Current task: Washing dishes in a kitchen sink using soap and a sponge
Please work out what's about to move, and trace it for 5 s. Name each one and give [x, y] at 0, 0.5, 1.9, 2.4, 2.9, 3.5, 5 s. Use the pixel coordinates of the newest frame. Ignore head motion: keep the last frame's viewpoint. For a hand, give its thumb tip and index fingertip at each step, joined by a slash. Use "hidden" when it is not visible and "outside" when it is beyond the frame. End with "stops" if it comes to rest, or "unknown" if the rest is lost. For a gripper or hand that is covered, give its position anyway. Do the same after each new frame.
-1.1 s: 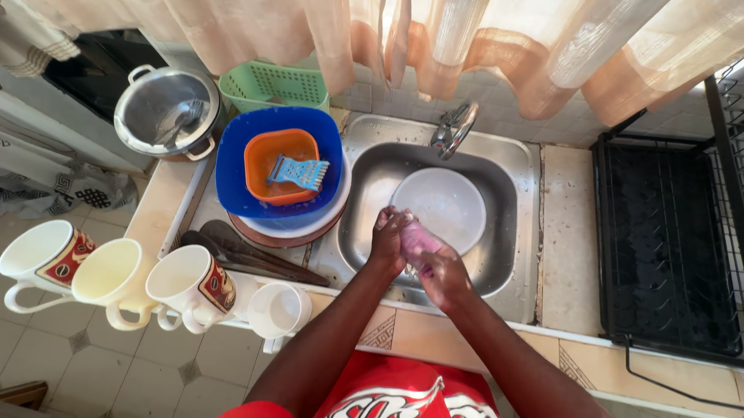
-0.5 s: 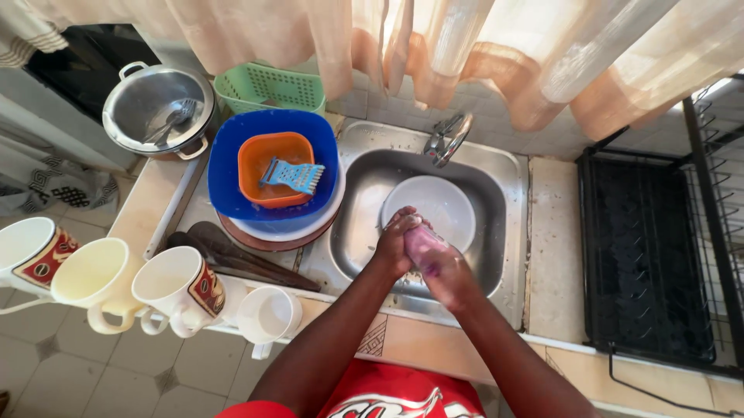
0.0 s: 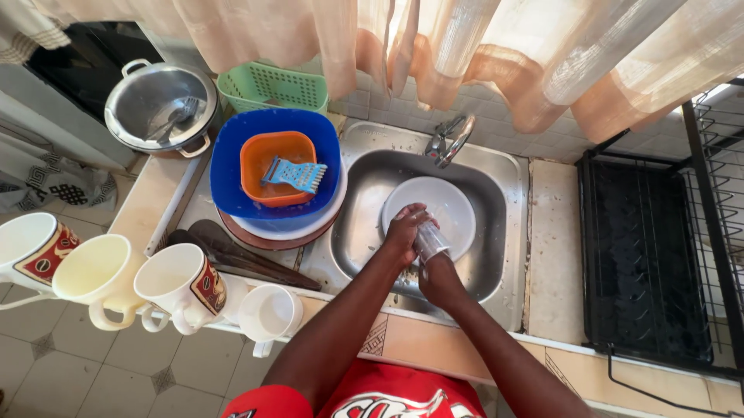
left hand: [431, 216]/[424, 207] [424, 210]/[420, 212] [424, 214]/[427, 210] [415, 197]/[424, 207] [424, 214]/[423, 213] [418, 212]/[415, 208] [424, 211]/[418, 205]
right hand: [416, 262]/[414, 253] [419, 252]/[414, 251] [404, 261]/[413, 272] [411, 244]/[418, 243] [411, 237]/[409, 251] [410, 249]/[401, 257] [407, 250]/[400, 234]

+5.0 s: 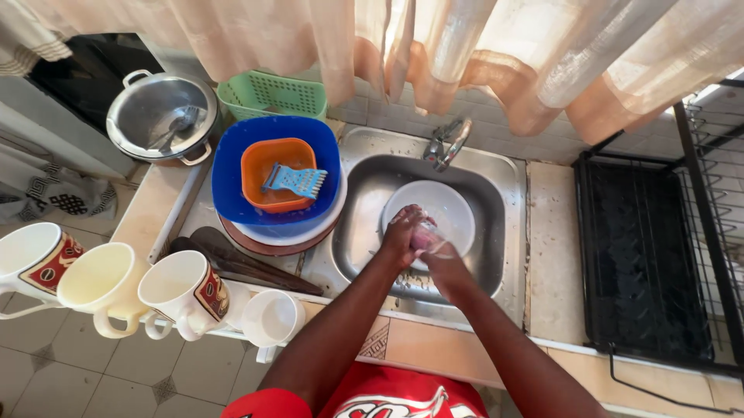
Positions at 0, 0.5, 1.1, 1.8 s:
clear drinking glass: [425, 240] [436, 235] [438, 241] [417, 223]
pink sponge: [423, 242] [459, 238] [489, 229] [432, 229]
left hand: [425, 214]/[418, 209] [428, 223]/[435, 202] [442, 239]/[439, 217] [410, 199]/[424, 206]
right hand: [409, 253]/[402, 237] [444, 238]/[450, 229] [490, 234]/[494, 219] [430, 241]/[423, 231]

